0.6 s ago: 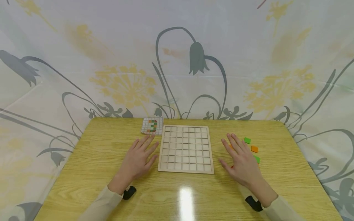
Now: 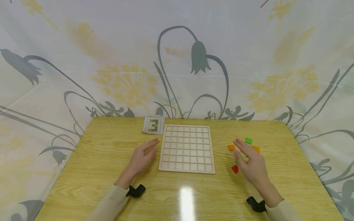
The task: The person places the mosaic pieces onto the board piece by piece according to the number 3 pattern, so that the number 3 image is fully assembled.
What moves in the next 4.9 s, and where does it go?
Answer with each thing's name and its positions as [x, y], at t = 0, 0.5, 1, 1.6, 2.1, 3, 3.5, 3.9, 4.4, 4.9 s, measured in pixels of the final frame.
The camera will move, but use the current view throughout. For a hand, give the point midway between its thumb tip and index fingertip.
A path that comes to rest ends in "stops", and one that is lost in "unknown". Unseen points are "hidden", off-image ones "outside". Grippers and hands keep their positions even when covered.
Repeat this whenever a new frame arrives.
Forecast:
red quarter-circle mosaic piece: [235, 169] [235, 169] [235, 169] [235, 169] [235, 169] [234, 169] [234, 170] [234, 169] [230, 161] [222, 152]
left hand: [160, 144] [163, 141] [166, 142] [168, 145] [168, 144] stops
right hand: [235, 145] [239, 150] [240, 158] [236, 167] [234, 169] [234, 168] [233, 169] [234, 169] [228, 161] [220, 151]

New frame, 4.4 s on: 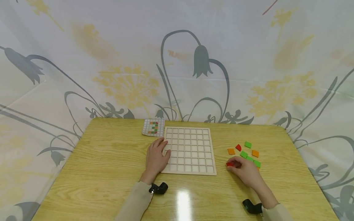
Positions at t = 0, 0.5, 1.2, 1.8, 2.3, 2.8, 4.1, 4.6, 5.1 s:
red quarter-circle mosaic piece: [230, 165] [222, 155] [214, 147] [207, 138] [202, 134] [198, 134] [194, 136] stops
right hand: [228, 164] [220, 154] [215, 147] [207, 137] [202, 134] [199, 133] [195, 135] [197, 134] [196, 137]

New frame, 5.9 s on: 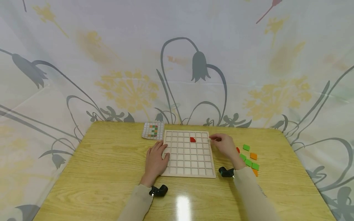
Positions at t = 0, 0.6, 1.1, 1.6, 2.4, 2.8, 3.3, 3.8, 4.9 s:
green square mosaic piece: [237, 166] [237, 166] [237, 166] [237, 166] [238, 166] [237, 166] [236, 165] [231, 162] [207, 154]
right hand: [212, 138] [230, 145] [235, 154] [238, 163] [238, 167] [238, 166] [237, 165] [233, 161] [209, 154]

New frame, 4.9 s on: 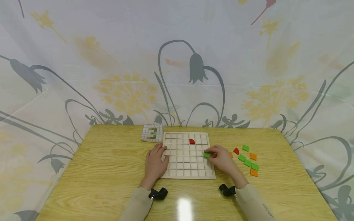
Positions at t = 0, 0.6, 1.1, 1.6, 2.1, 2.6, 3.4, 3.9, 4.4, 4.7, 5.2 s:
green square mosaic piece: [207, 155] [197, 152] [191, 149] [189, 146] [186, 144] stops
right hand: [208, 155] [198, 152] [192, 149] [190, 145] [187, 143] stops

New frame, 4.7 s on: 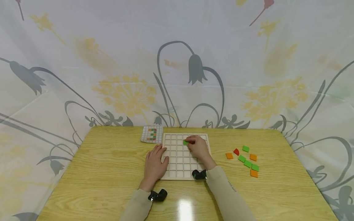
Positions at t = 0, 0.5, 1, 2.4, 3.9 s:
right hand: [187, 142] [187, 143] [187, 141] [207, 137] [233, 149]

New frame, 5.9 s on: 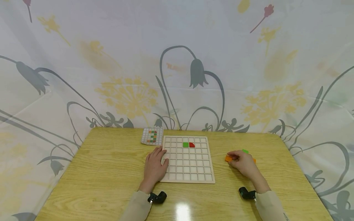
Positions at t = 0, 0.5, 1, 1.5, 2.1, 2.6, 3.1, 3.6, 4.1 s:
orange square mosaic piece: [228, 159] [225, 158] [218, 155] [211, 153] [201, 150] [195, 148] [189, 145] [182, 145] [180, 145]
right hand: [229, 158] [225, 157] [217, 154] [210, 152] [200, 149] [194, 147] [189, 144] [183, 144] [181, 145]

